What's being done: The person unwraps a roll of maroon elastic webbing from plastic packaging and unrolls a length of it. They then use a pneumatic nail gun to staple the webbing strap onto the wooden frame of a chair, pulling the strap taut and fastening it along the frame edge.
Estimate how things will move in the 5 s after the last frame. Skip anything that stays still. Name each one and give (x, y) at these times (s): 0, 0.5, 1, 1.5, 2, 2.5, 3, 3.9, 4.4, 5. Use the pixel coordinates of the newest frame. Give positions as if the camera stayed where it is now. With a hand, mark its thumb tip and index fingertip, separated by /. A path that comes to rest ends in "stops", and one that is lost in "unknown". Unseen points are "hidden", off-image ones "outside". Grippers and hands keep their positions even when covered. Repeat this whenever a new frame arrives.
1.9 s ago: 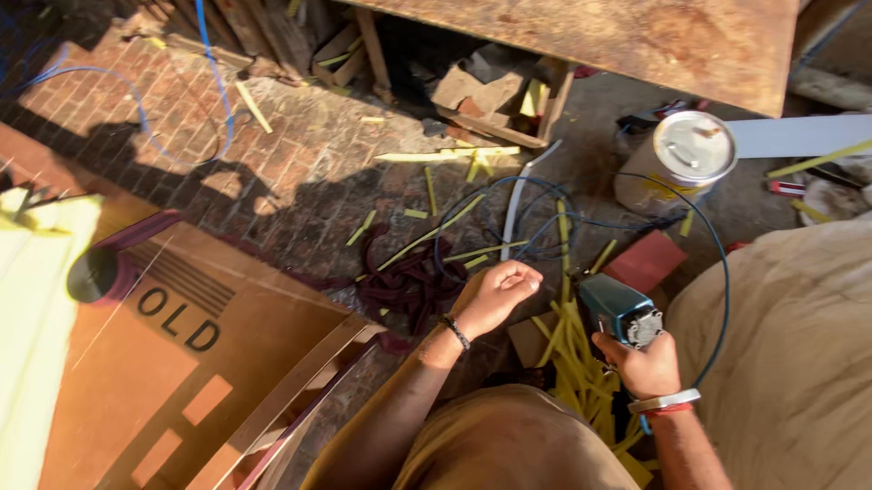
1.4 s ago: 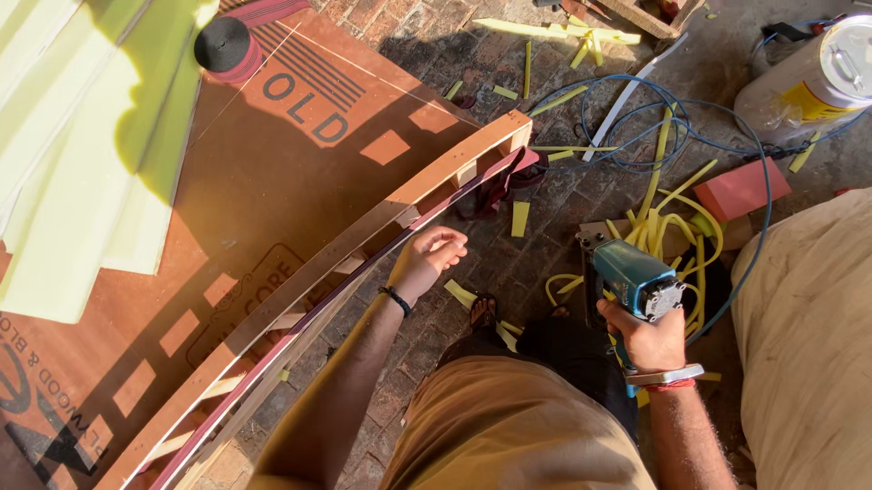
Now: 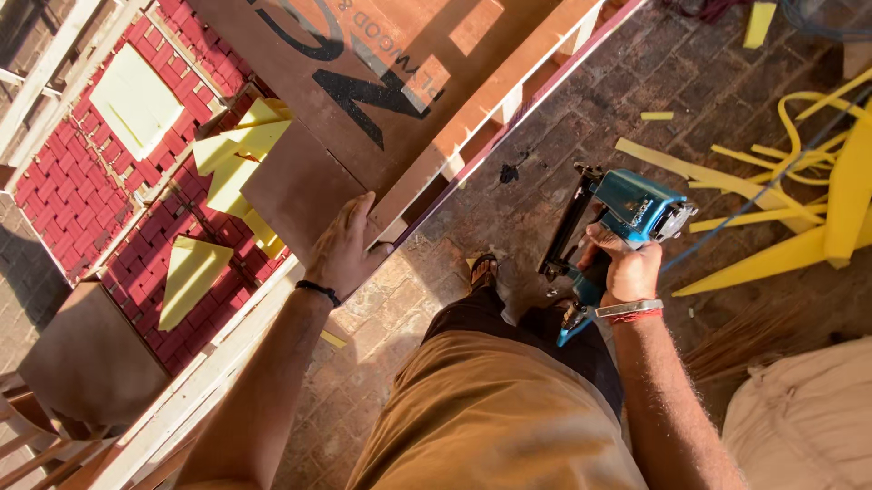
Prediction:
blue pneumatic staple gun: (620, 229) (482, 313) (422, 281) (420, 280) (399, 310) (393, 318) (401, 325) (497, 133) (362, 113) (366, 146)
left hand: (390, 246)/(369, 191) (372, 261)/(348, 199) (364, 260)/(342, 203) (366, 259)/(350, 207) (368, 246)/(365, 210) (373, 246)/(366, 208) (360, 241)/(361, 213) (377, 219)/(388, 205) (375, 238)/(381, 231) (346, 234)/(360, 229)
right hand: (591, 227)/(600, 218) (463, 314)/(467, 307) (409, 280)/(404, 265) (410, 284)/(404, 270) (387, 313)/(383, 296) (380, 319)/(375, 304) (390, 325)/(385, 311) (491, 176)/(499, 148) (366, 130)/(378, 116) (376, 155)/(383, 145)

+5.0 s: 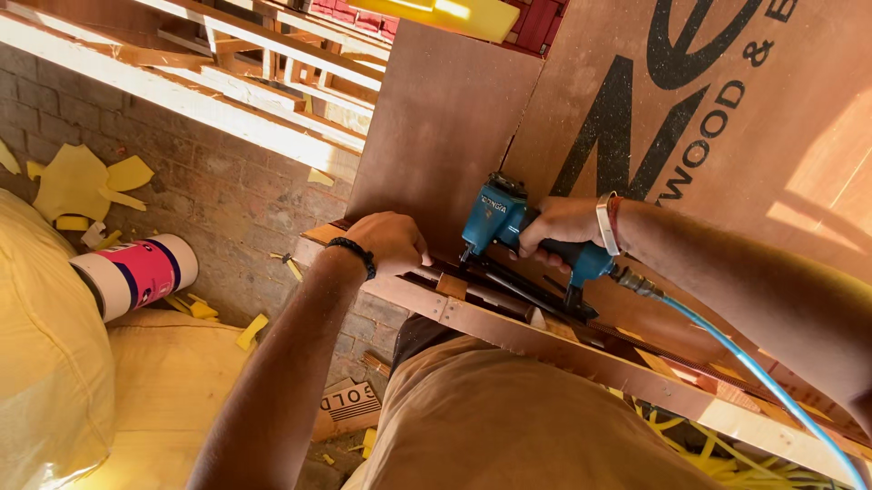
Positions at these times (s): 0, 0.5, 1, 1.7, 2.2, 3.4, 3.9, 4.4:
blue pneumatic staple gun: (525, 234) (504, 224) (448, 210) (621, 286) (614, 279) (678, 293) (664, 291) (761, 321)
left hand: (411, 256)/(425, 260) (377, 211)/(389, 211) (336, 182)/(346, 177) (492, 302)/(501, 301) (491, 294)/(505, 300) (552, 306)/(548, 309) (531, 310)/(531, 315) (622, 351)/(622, 344)
right hand: (518, 256)/(534, 259) (500, 243)/(508, 245) (442, 227)/(444, 235) (614, 304)/(633, 307) (612, 301)/(621, 306) (676, 310)/(673, 316) (665, 312)/(660, 317) (750, 340)/(769, 346)

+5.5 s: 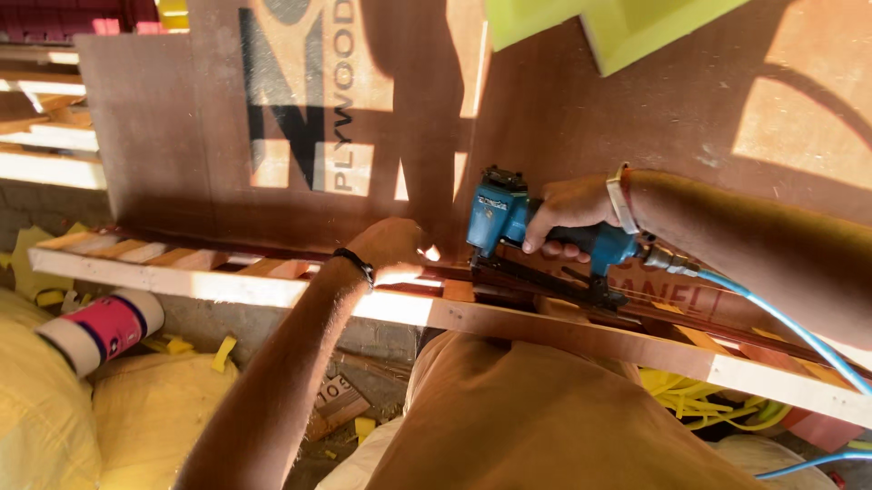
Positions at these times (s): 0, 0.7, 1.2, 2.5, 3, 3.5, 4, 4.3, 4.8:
blue pneumatic staple gun: (531, 229) (615, 247) (727, 272) (819, 299) (806, 311) outside outside outside outside
left hand: (423, 264)/(440, 262) (499, 289)/(507, 287) (584, 321)/(586, 306) (653, 334)/(655, 325) (642, 327)/(648, 325) (728, 366)/(731, 357) (731, 366)/(729, 356) (749, 364)/(740, 358) outside/(854, 341)
right hand: (536, 248)/(553, 249) (603, 264)/(623, 265) (697, 295)/(715, 301) (804, 321)/(835, 326) (805, 340)/(831, 343) outside outside outside outside

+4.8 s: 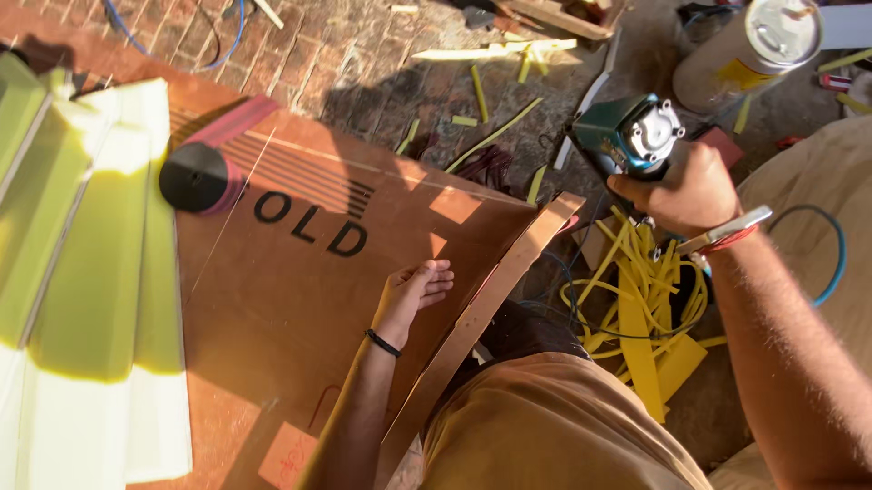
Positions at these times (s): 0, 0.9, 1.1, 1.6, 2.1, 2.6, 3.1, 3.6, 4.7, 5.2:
blue pneumatic staple gun: (629, 139) outside outside outside outside outside stops
left hand: (434, 264)/(447, 266) (525, 21)/(529, 33) (502, 3)/(511, 18) outside outside outside (265, 28)/(296, 14) outside outside (360, 20)/(354, 8)
right hand: (617, 182)/(632, 158) (691, 34)/outside (667, 9)/outside outside outside outside outside outside outside outside

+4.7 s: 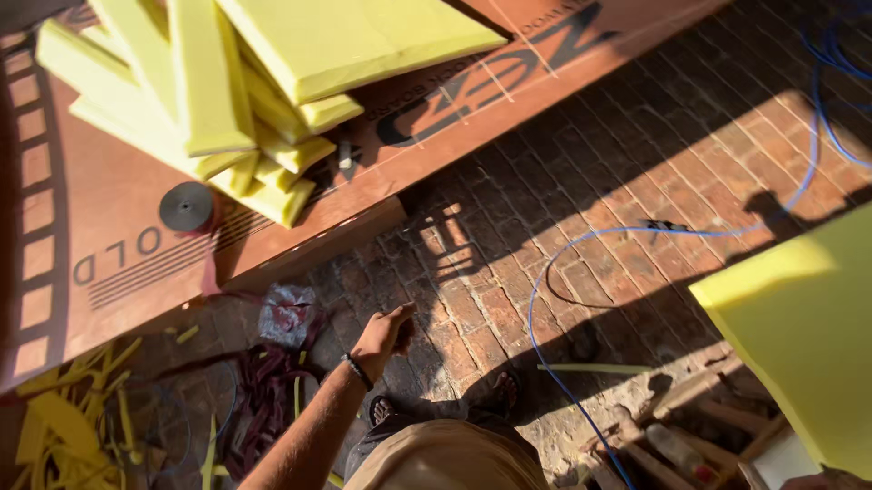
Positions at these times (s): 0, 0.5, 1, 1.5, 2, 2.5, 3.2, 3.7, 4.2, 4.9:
large metal scissors: hidden (218, 330) (21, 400) outside outside outside outside outside (62, 271) outside
maroon elastic webbing strap: (266, 395) (266, 395) (266, 395) (266, 395) (231, 325) (230, 291) (205, 307) (240, 367) (229, 365) (276, 421)
left hand: (409, 304)/(409, 333) (186, 428)/(206, 434) outside/(91, 487) (9, 436)/outside (39, 399)/(40, 389) (11, 382)/(20, 381) outside outside/(1, 437) outside/(8, 397) outside
right hand: (842, 430)/(852, 449) (308, 346)/(321, 342) (148, 376)/(174, 374) (42, 371)/(62, 348) outside outside outside (69, 321)/(92, 325) (161, 286)/(171, 271) outside

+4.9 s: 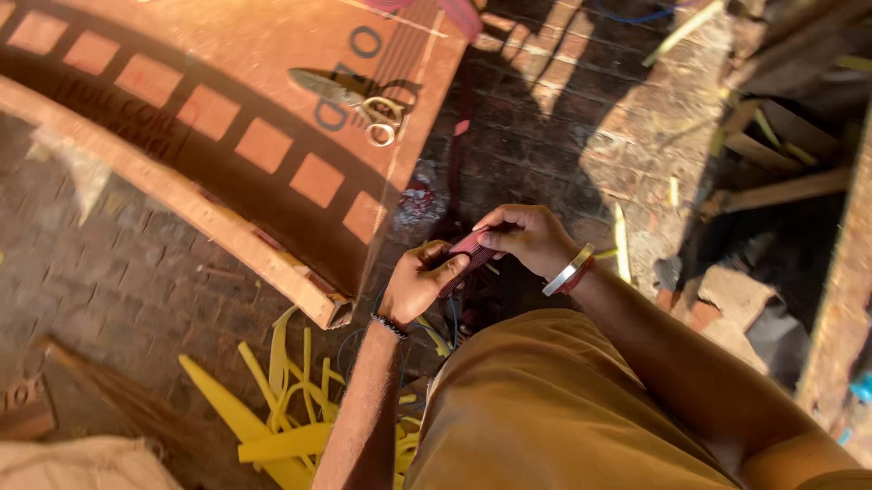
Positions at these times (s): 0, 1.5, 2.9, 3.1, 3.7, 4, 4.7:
blue pneumatic staple gun: hidden (703, 261) (418, 286) (415, 281) (421, 284) (433, 274) (360, 255)
maroon elastic webbing strap: (469, 250) (232, 349) (307, 313) (312, 316) (318, 316) (310, 306) (290, 260)
left hand: (462, 259)/(462, 261) (41, 309)/(3, 322) (341, 288)/(348, 292) (341, 288)/(348, 293) (338, 285)/(347, 291) (351, 273)/(352, 268) (199, 208)/(230, 194)
right hand: (483, 236)/(477, 229) (675, 252)/(686, 251) (405, 294)/(409, 299) (402, 292)/(411, 296) (406, 293)/(410, 301) (418, 284)/(422, 290) (376, 280)/(393, 292)

